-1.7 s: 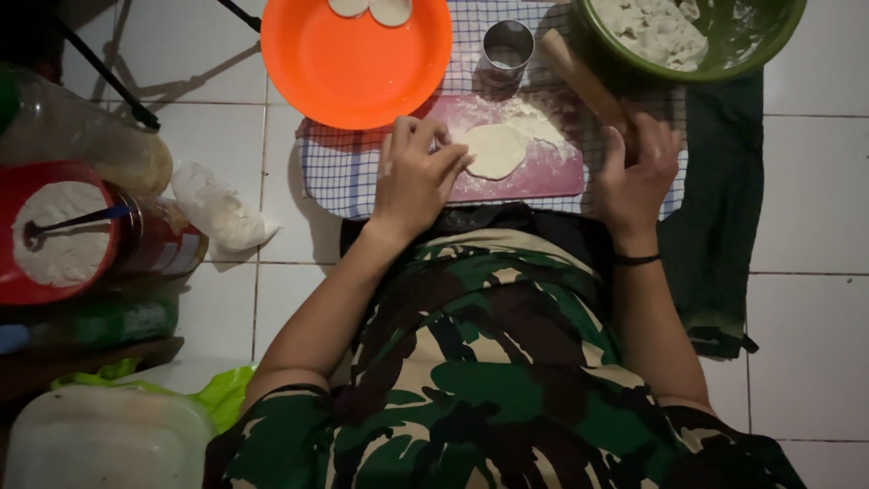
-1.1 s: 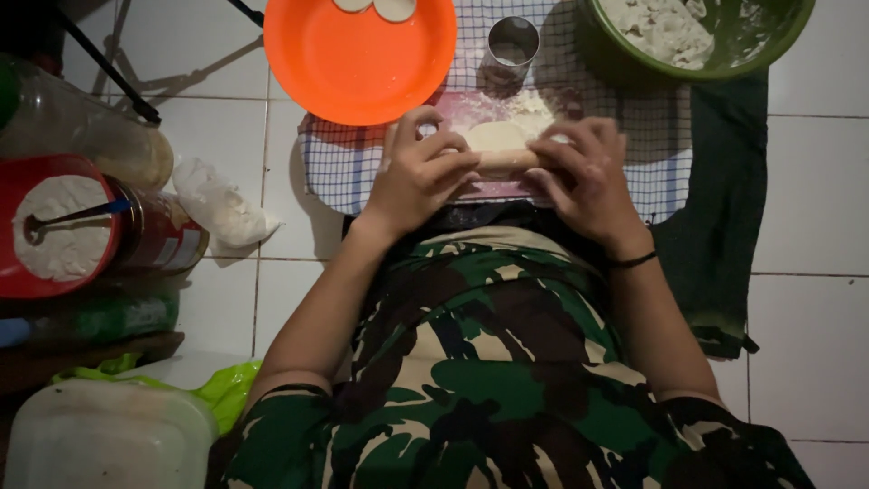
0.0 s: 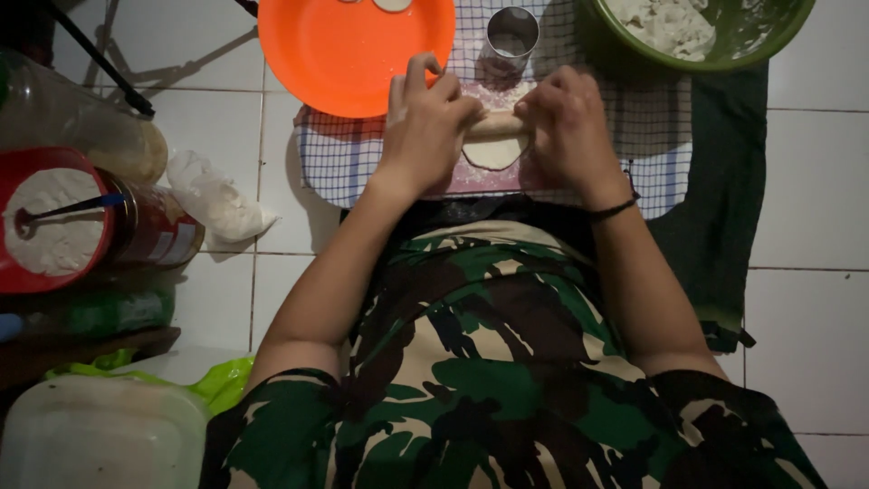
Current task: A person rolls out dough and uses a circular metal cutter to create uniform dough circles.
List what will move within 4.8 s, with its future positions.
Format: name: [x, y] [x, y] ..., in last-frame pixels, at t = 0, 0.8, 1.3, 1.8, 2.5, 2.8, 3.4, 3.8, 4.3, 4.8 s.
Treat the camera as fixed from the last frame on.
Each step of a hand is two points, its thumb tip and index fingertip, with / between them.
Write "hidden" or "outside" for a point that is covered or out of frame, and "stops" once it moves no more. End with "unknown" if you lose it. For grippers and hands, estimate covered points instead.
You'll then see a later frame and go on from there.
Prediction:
wooden rolling pin: [500, 124] [498, 125] [501, 144] [503, 154] [509, 158] [516, 138] [516, 134] [510, 124] [500, 125] [508, 130]
left hand: [478, 114]/[469, 117] [476, 105]/[466, 108] [479, 156]/[467, 149] [480, 161]/[476, 160] [475, 164]/[478, 148] [478, 152]/[478, 130] [475, 146]/[474, 121] [469, 142]/[466, 122] [468, 124]/[465, 131] [481, 136]/[482, 121]
right hand: [522, 109]/[527, 113] [526, 111]/[523, 106] [524, 153]/[530, 156] [525, 151]/[525, 159] [538, 171]/[528, 152] [543, 144]/[542, 118] [545, 149]/[549, 125] [555, 131]/[560, 127] [510, 132]/[514, 111] [502, 139]/[523, 115]

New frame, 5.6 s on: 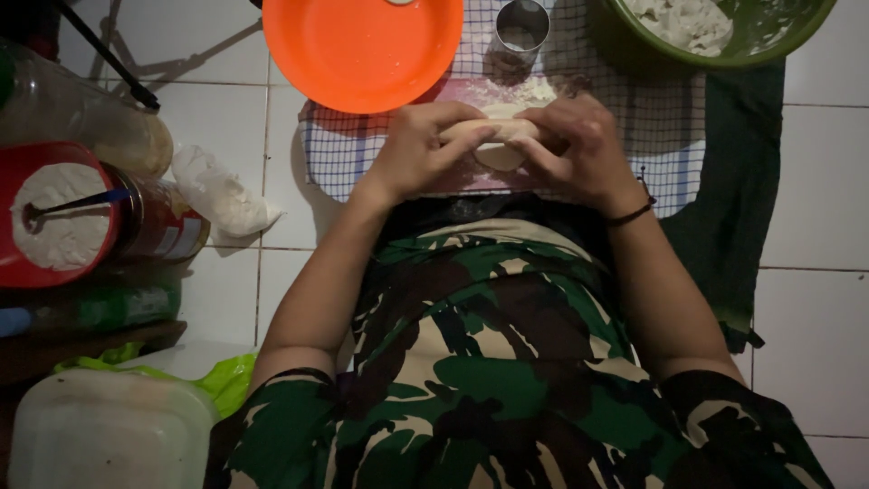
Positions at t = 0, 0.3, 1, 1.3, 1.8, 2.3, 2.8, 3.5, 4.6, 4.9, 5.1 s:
wooden rolling pin: [511, 130] [515, 132] [515, 129] [520, 131] [520, 129] [507, 123] [497, 123] [511, 140] [518, 126] [514, 117] [512, 112]
left hand: [485, 133]/[485, 121] [490, 136]/[492, 124] [480, 140]/[488, 119] [481, 155]/[495, 117] [488, 152]/[493, 115] [477, 142]/[478, 77] [438, 135]/[438, 115] [447, 151]/[456, 129] [479, 128]/[471, 116] [467, 108]/[461, 106] [467, 89]/[461, 91]
right hand: [514, 141]/[516, 120] [502, 143]/[527, 124] [517, 127]/[525, 113] [516, 145]/[535, 122] [511, 135]/[535, 119] [543, 133]/[530, 106] [552, 145]/[555, 111] [570, 144]/[563, 125] [572, 104]/[576, 111] [569, 88]/[572, 89] [549, 95]/[570, 82]

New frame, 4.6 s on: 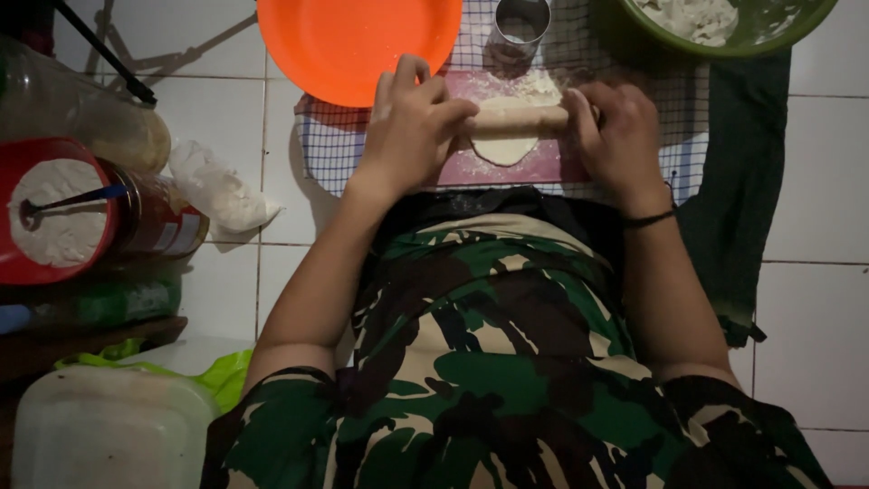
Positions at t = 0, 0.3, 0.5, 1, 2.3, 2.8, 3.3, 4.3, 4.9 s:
wooden rolling pin: [516, 121] [512, 111] [510, 107] [510, 122] [513, 156] [569, 103] [625, 90] stops
round metal cutter: [520, 24] [520, 24] [520, 24] [520, 24] [520, 24] [520, 24] [520, 24] [523, 28] [510, 128]
left hand: [477, 123]/[469, 111] [464, 103]/[458, 101] [464, 84]/[458, 85] [472, 113]/[463, 103] [471, 163]/[476, 153] [490, 104]/[486, 63] [497, 100]/[502, 73] [485, 85]/[491, 63] [488, 99]/[492, 77]
right hand: [571, 97]/[575, 104] [568, 80]/[571, 82] [548, 88]/[569, 74] [561, 106]/[561, 91] [548, 162]/[556, 159] [596, 137]/[597, 104] [635, 134]/[648, 135] [518, 64]/[536, 51] [519, 158]/[537, 141]

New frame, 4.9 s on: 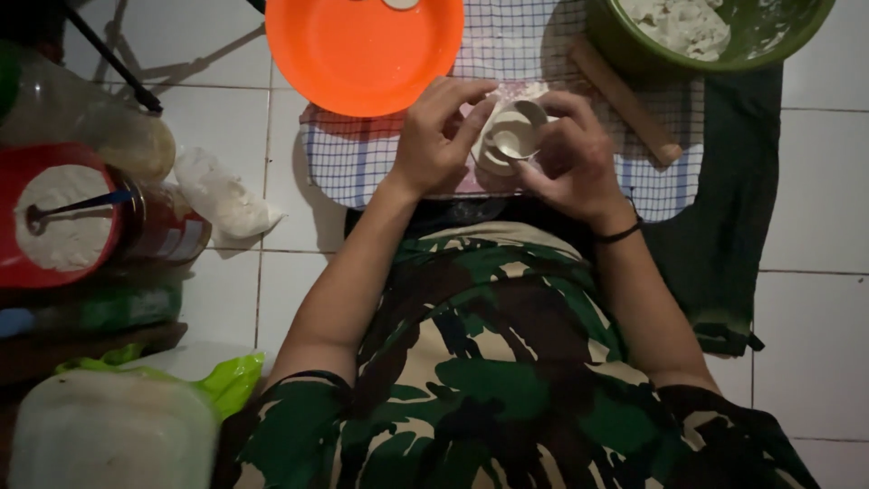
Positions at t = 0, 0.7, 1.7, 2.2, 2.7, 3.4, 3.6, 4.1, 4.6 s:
left hand: [491, 108]/[496, 86] [490, 109]/[495, 101] [499, 106]/[503, 100] [491, 56]/outside [502, 72]/[518, 20] [513, 70]/[518, 48] [516, 69]/[517, 47] [505, 71]/[516, 35] [471, 158]/[483, 123]
right hand: [520, 166]/[538, 149] [516, 165]/[533, 140] [553, 116]/[553, 99] [537, 54]/[536, 62] [524, 66]/[528, 67] [527, 63]/[523, 64] [526, 63]/[524, 63] [525, 66]/[522, 69] [526, 194]/[483, 152]

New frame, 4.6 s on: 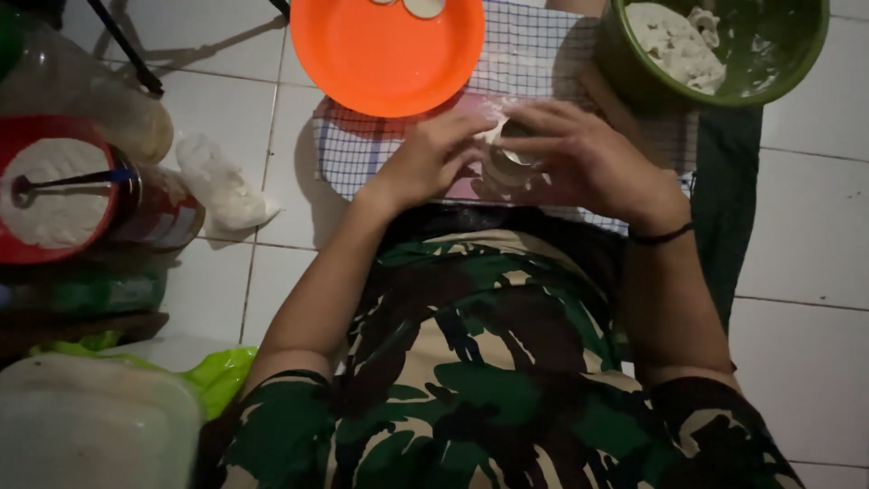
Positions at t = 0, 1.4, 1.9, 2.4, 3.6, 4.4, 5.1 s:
round metal cutter: [515, 149] [515, 145] [516, 140] [515, 140] [531, 44] stops
left hand: [480, 156]/[494, 123] [486, 163]/[506, 104] [477, 165]/[502, 101] [492, 163]/[502, 99] [499, 174]/[507, 114] [503, 127]/[512, 86] [544, 146]/[568, 89]
right hand: [532, 194]/[496, 150] [509, 185]/[491, 138] [513, 163]/[494, 121] [498, 154]/[505, 104] [513, 55]/outside [531, 177]/[538, 146] [545, 175]/[556, 135]

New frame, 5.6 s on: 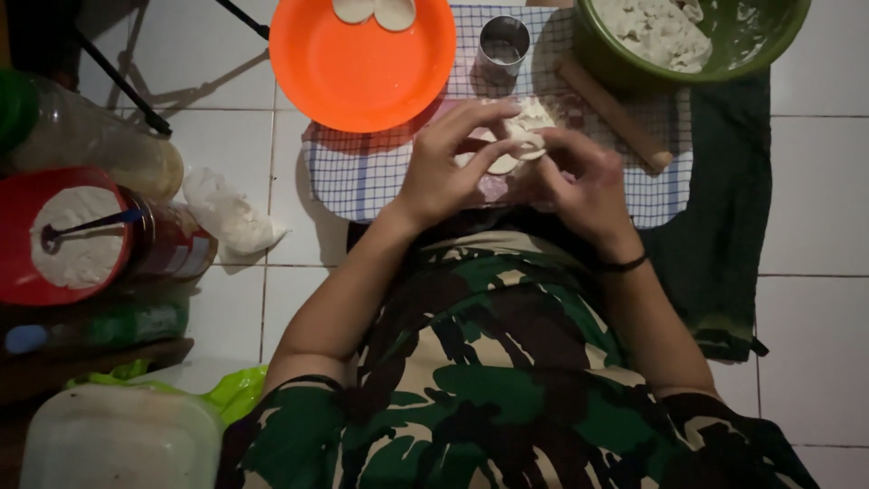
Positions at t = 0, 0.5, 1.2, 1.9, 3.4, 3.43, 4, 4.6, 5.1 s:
left hand: [519, 142]/[523, 111] [516, 148]/[519, 119] [517, 143]/[531, 141] [511, 147]/[512, 121] [472, 123]/[483, 88] [472, 123]/[483, 88] [471, 122]/[482, 87] [471, 121]/[480, 87] [464, 115]/[473, 84]
right hand: [529, 164]/[529, 146] [545, 142]/[549, 116] [529, 151]/[539, 129] [733, 31]/[725, 29] [522, 157]/[499, 122] [521, 158]/[499, 125] [503, 152]/[499, 142] [502, 156]/[499, 147] [503, 166]/[498, 153]

